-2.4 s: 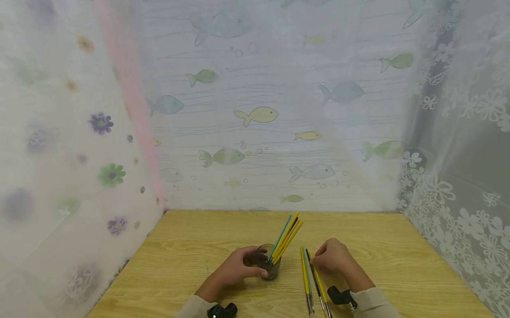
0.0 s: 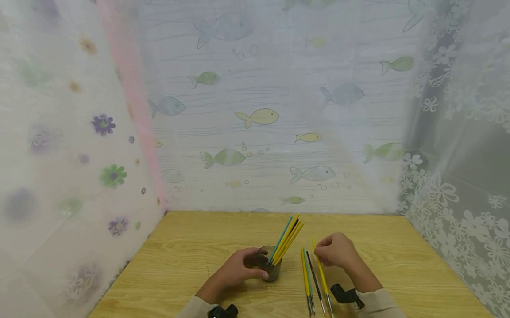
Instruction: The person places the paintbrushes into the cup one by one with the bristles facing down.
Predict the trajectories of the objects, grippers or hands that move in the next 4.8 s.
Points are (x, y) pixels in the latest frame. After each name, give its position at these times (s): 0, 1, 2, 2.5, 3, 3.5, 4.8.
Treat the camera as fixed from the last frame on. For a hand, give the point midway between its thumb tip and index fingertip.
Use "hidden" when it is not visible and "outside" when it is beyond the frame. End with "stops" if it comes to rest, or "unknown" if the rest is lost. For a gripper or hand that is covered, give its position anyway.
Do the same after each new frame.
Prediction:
yellow paintbrush: (324, 279) (319, 266) (311, 254) (306, 251) (301, 248) (296, 249) (289, 246)
right hand: (313, 251) (313, 239) (311, 233) (309, 231) (307, 232) (304, 233) (295, 236)

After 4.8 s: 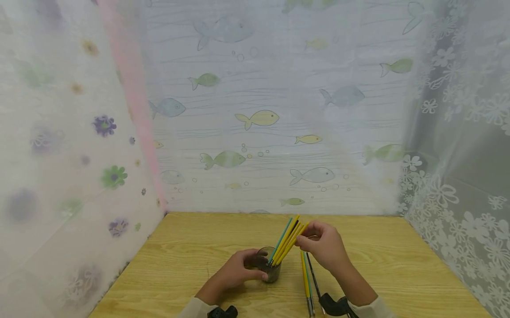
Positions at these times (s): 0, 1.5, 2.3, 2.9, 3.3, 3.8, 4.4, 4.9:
right hand: (295, 237) (305, 247) (312, 252) (316, 256) (314, 259) (310, 267) stops

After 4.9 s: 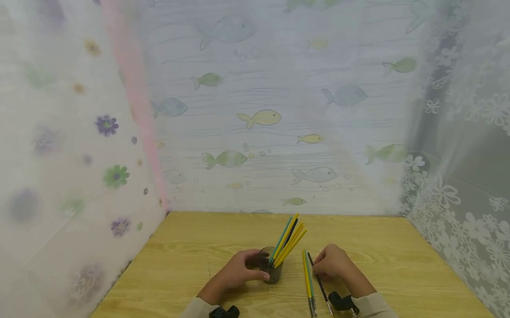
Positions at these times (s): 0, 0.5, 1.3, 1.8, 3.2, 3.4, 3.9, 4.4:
black paintbrush: (320, 283) (321, 280) (317, 268) (316, 266) (308, 264) stops
thick yellow paintbrush: (308, 284) (308, 284) (308, 284) (308, 284) (304, 283) (299, 283) stops
right hand: (311, 270) (311, 264) (309, 254) (308, 251) (305, 248) stops

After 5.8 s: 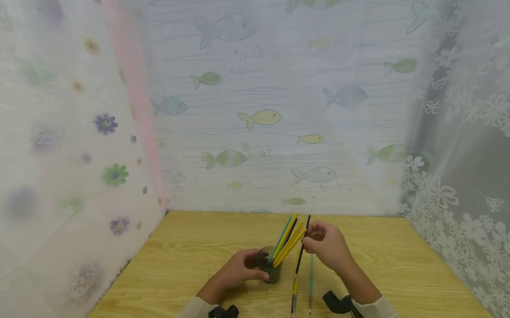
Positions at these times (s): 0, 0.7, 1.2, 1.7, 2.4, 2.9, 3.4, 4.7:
black paintbrush: (302, 249) (298, 242) (294, 239) (287, 245) stops
right hand: (302, 237) (301, 233) (298, 233) (290, 239) (285, 247) (290, 243) (303, 231) (310, 252)

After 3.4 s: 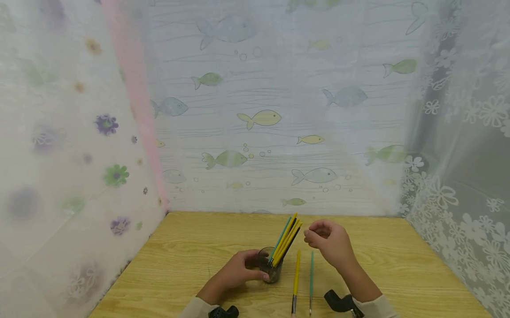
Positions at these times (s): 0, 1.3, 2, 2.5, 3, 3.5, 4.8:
teal paintbrush: (312, 283) (312, 283) (312, 283) (312, 283) (310, 283) (314, 282) (313, 271)
right hand: (303, 231) (310, 252) (310, 264) (308, 268) (306, 270) (307, 271) (307, 255)

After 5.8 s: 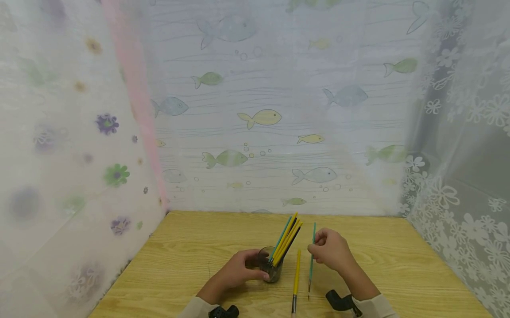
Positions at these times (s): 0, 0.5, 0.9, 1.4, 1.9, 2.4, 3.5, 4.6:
teal paintbrush: (312, 260) (311, 256) (309, 254) (308, 251) (304, 248) (301, 242) (294, 237) (286, 245)
right hand: (310, 246) (310, 243) (308, 241) (307, 239) (306, 236) (304, 232) (299, 231) (288, 243)

